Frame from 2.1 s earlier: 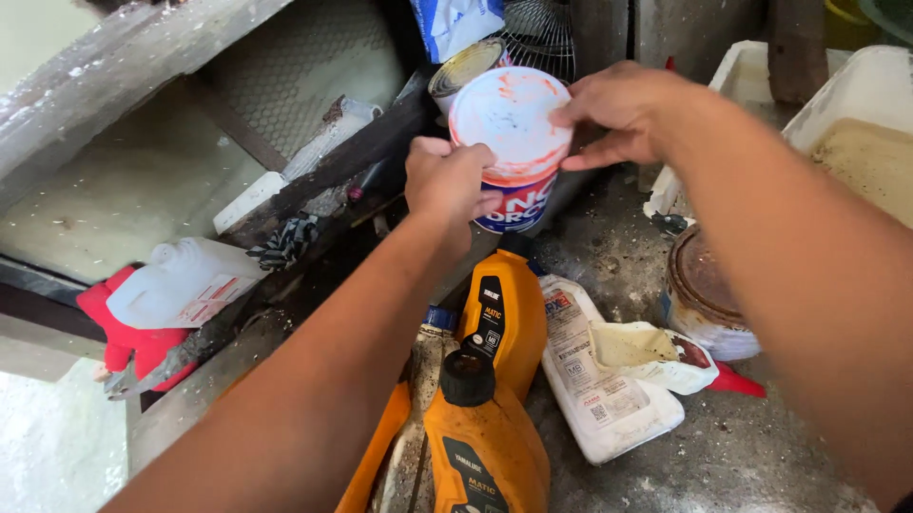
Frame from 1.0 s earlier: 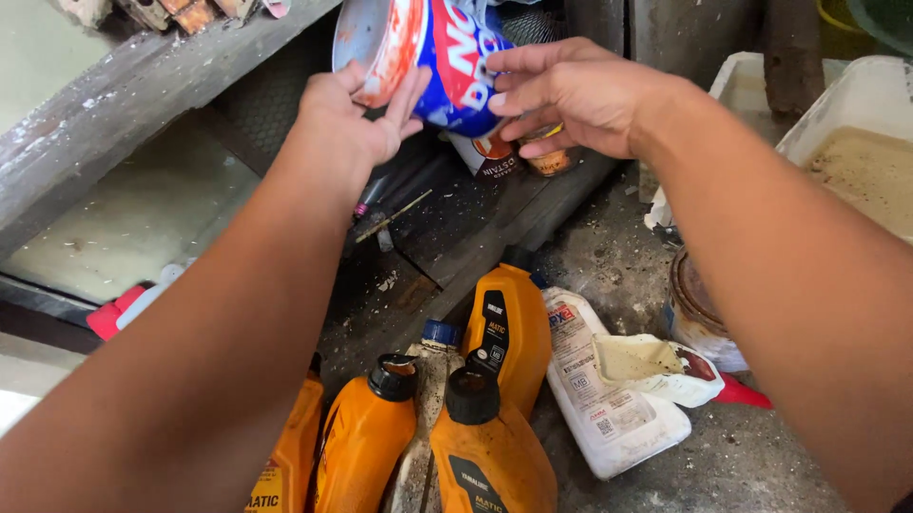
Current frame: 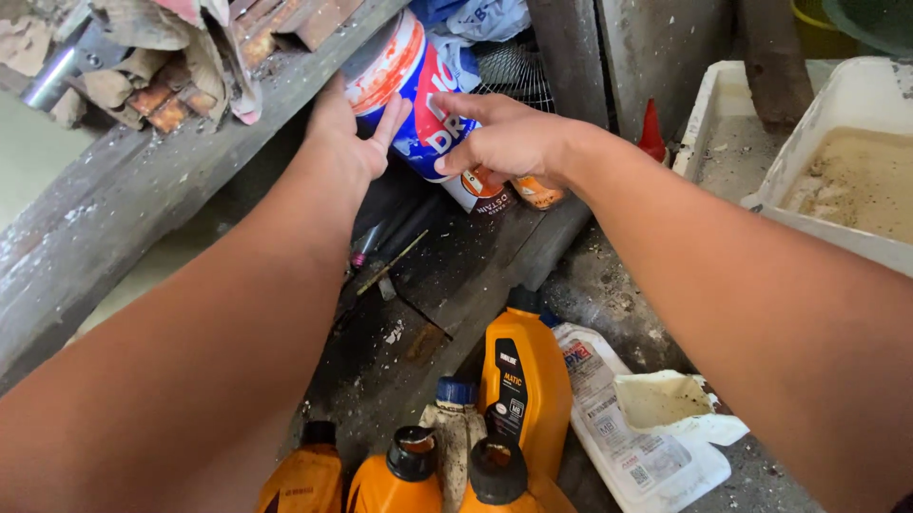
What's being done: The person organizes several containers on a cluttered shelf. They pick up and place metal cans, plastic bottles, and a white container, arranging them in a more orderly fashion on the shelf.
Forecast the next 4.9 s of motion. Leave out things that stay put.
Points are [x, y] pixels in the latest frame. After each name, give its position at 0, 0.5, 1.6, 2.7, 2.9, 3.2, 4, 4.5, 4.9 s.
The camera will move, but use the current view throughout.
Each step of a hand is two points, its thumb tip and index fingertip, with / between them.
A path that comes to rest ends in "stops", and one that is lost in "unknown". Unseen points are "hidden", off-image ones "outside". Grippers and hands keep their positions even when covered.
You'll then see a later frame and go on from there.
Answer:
blue No Drop paint can: [417, 97] [417, 80] [427, 75] [430, 141] stops
rusty Avian paint can: [748, 449] [748, 449] [748, 449] [748, 449] [748, 449] [748, 449] [748, 449] [892, 472] [873, 474]
left hand: [336, 60]/[366, 87] [376, 47]/[385, 56] [442, 94]/[424, 145] [463, 231]/[475, 247] [472, 256]/[484, 269] [525, 246]/[539, 258] [698, 303]/[674, 288] [683, 314]/[684, 304] [707, 307]/[690, 299]
right hand: [443, 168]/[432, 96] [425, 178]/[419, 111] [476, 174]/[461, 147] [467, 279]/[461, 258] [478, 286]/[464, 264] [537, 265]/[524, 237] [715, 260]/[731, 249] [750, 250]/[754, 242] [758, 242]/[742, 254]

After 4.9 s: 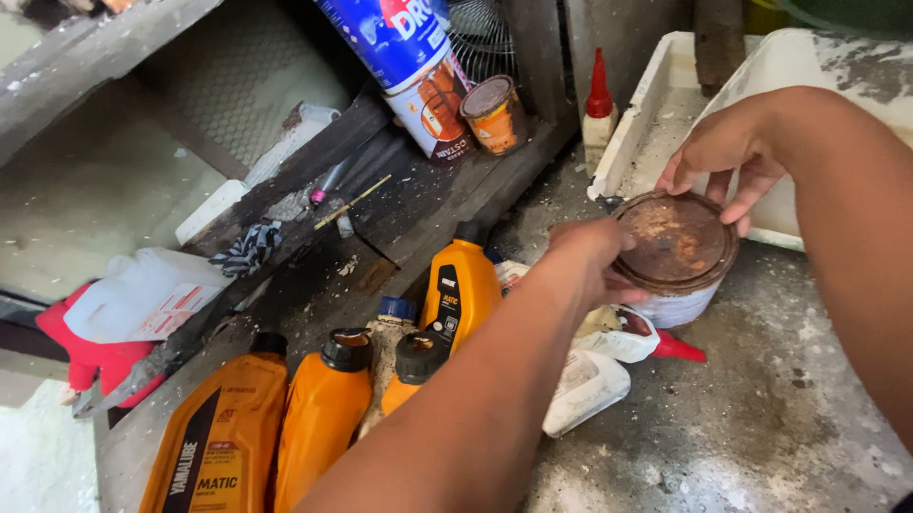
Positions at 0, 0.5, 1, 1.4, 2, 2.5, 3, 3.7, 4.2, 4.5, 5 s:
rusty Avian paint can: [673, 259] [549, 257] [471, 192] [407, 146] [381, 155] [400, 149] [395, 141] [405, 137] [411, 140] [424, 137] [417, 133]
left hand: [632, 244]/[621, 240] [566, 211]/[547, 209] [457, 139]/[436, 130] [391, 101]/[379, 95] [448, 111]/[398, 111] [435, 141]/[402, 97] [439, 151]/[408, 72] [436, 151]/[428, 72] [471, 121]/[390, 56] [461, 129]/[389, 69] [451, 132]/[392, 41]
right hand: [682, 188]/[670, 202] [627, 162]/[614, 176] [539, 88]/[552, 103] [467, 71]/[468, 73] [469, 130]/[469, 135] [474, 178]/[460, 159] [472, 179]/[461, 182] [475, 186]/[475, 169] [467, 191]/[473, 163] [465, 189]/[472, 154] [459, 209]/[465, 170]

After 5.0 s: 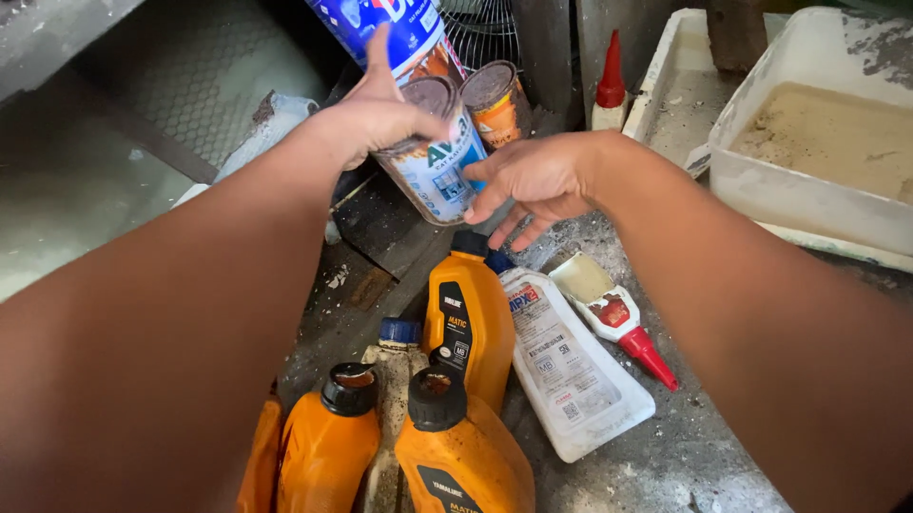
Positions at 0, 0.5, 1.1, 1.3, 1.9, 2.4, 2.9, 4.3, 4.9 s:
rusty Avian paint can: [435, 154] [437, 151] [447, 150] [440, 151] [435, 147] [429, 149] [413, 159] [358, 243] [358, 243]
orange Yamalube oil bottle: [468, 319] [468, 319] [468, 319] [468, 319] [468, 319] [468, 319] [468, 319] [468, 319] [465, 300]
left hand: [451, 130]/[377, 25] [446, 110]/[361, 73] [445, 123]/[382, 67] [435, 92]/[372, 70] [391, 124]/[383, 157] [386, 119]/[382, 142] [401, 149]/[404, 168] [433, 274]/[426, 259] [449, 285]/[435, 272]
right hand: [468, 223]/[467, 172] [473, 214]/[472, 166] [476, 221]/[475, 174] [473, 227]/[476, 180] [455, 227]/[468, 167] [449, 226]/[466, 165] [425, 247]/[437, 184] [472, 267]/[487, 251] [476, 271]/[499, 255]

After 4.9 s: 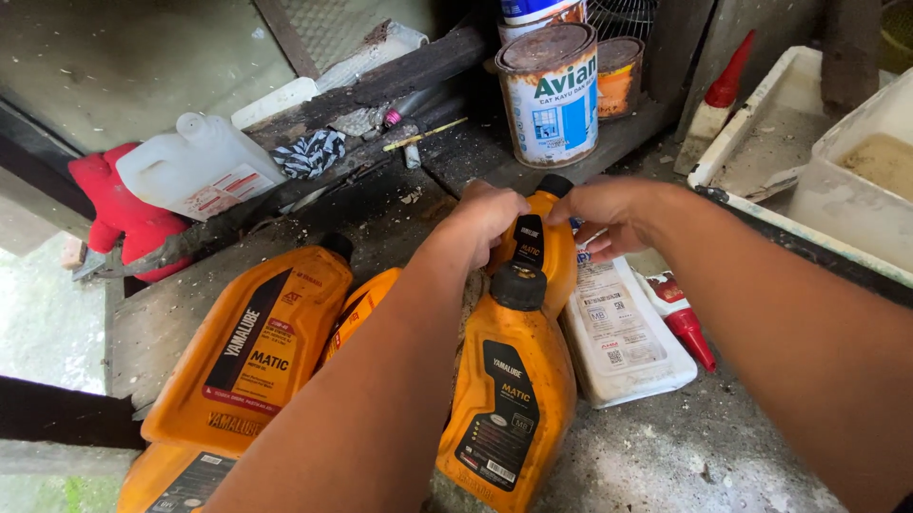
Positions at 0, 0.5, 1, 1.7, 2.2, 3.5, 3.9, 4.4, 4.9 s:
orange Yamalube oil bottle: [539, 235] [531, 230] [500, 199] [498, 206] [475, 172] [370, 128] [374, 127] [371, 136] [374, 137]
left hand: [532, 214]/[512, 208] [506, 180]/[474, 178] [469, 150]/[464, 157] [534, 184]/[435, 129] [469, 131]/[375, 79] [447, 152]/[411, 150] [434, 162]/[405, 165] [400, 161]/[363, 173] [397, 146]/[353, 171]
right hand: [548, 220]/[565, 218] [569, 191]/[566, 197] [534, 143]/[527, 147] [527, 156]/[520, 151] [526, 110]/[519, 108] [449, 178]/[458, 129] [450, 191]/[460, 147] [437, 206]/[447, 171] [446, 213]/[453, 183]

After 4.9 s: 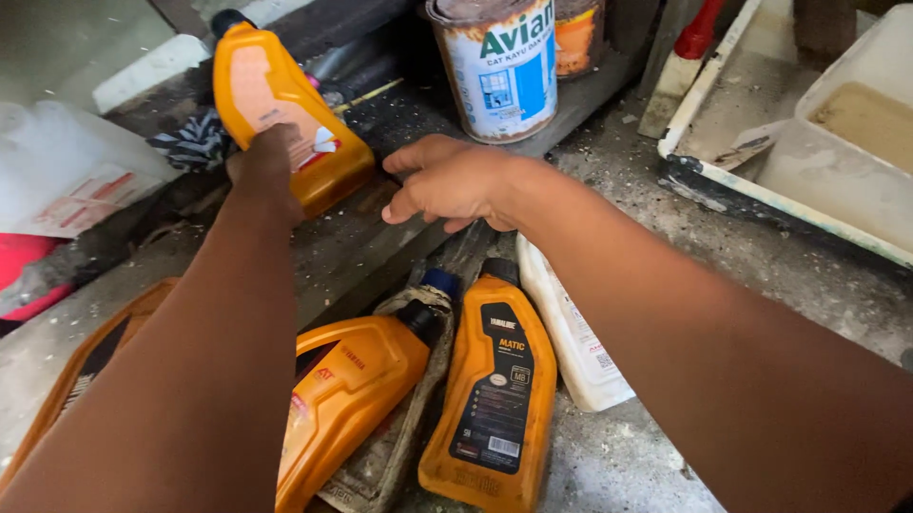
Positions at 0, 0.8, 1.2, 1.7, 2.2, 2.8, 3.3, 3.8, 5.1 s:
orange Yamalube oil bottle: [285, 114] [300, 63] [342, 78] [348, 52] [370, 23] [367, 18] outside outside outside
left hand: [317, 124]/[267, 157] [379, 135]/[292, 137] [396, 152]/[343, 144] [421, 116]/[350, 120] [422, 70]/[361, 97] [416, 32]/[330, 64] [416, 24]/[339, 32] [398, 78]/[378, 71] [397, 20]/[396, 45]
right hand: [384, 218]/[390, 171] [370, 203]/[378, 139] [413, 189]/[420, 120] [400, 184]/[404, 98] [404, 152]/[413, 69] [403, 146]/[423, 79] [392, 150]/[423, 69] [402, 150]/[431, 74] [424, 140]/[448, 77]

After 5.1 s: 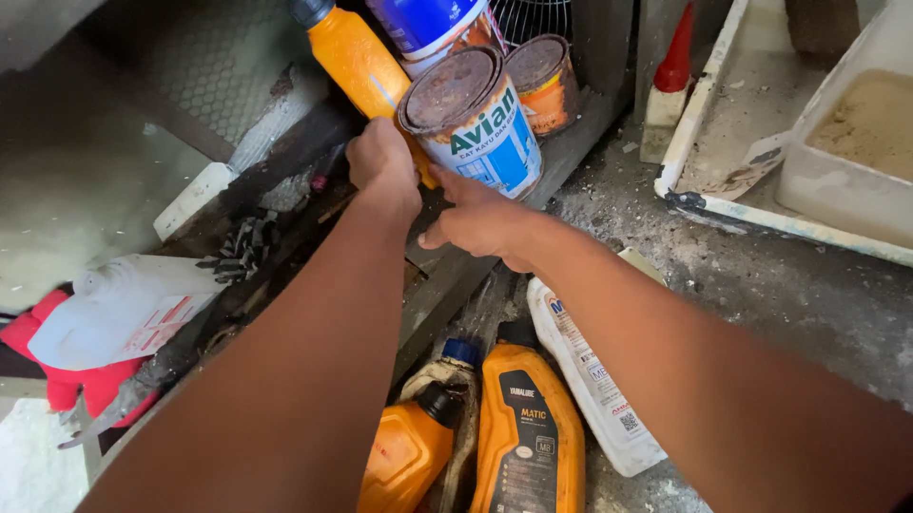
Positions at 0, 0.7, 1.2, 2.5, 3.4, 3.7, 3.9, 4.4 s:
orange Yamalube oil bottle: [364, 78] [367, 74] [377, 117] stops
white MPX oil bottle: [595, 378] [595, 378] [595, 378] [595, 378] [595, 378] [611, 392] [623, 398] [639, 416]
left hand: [379, 122]/[385, 137] [389, 124]/[411, 150] [351, 181]/[398, 199] [440, 246]/[461, 269] [453, 249]/[471, 270] [449, 252]/[468, 273] [452, 254]/[469, 275] [486, 274]/[485, 296]
right hand: [414, 239]/[432, 166] [394, 249]/[411, 168] [385, 295]/[388, 211] [487, 301]/[494, 272] [524, 314]/[525, 242] [541, 313]/[539, 251] [542, 302]/[545, 248] [538, 313]/[564, 275]

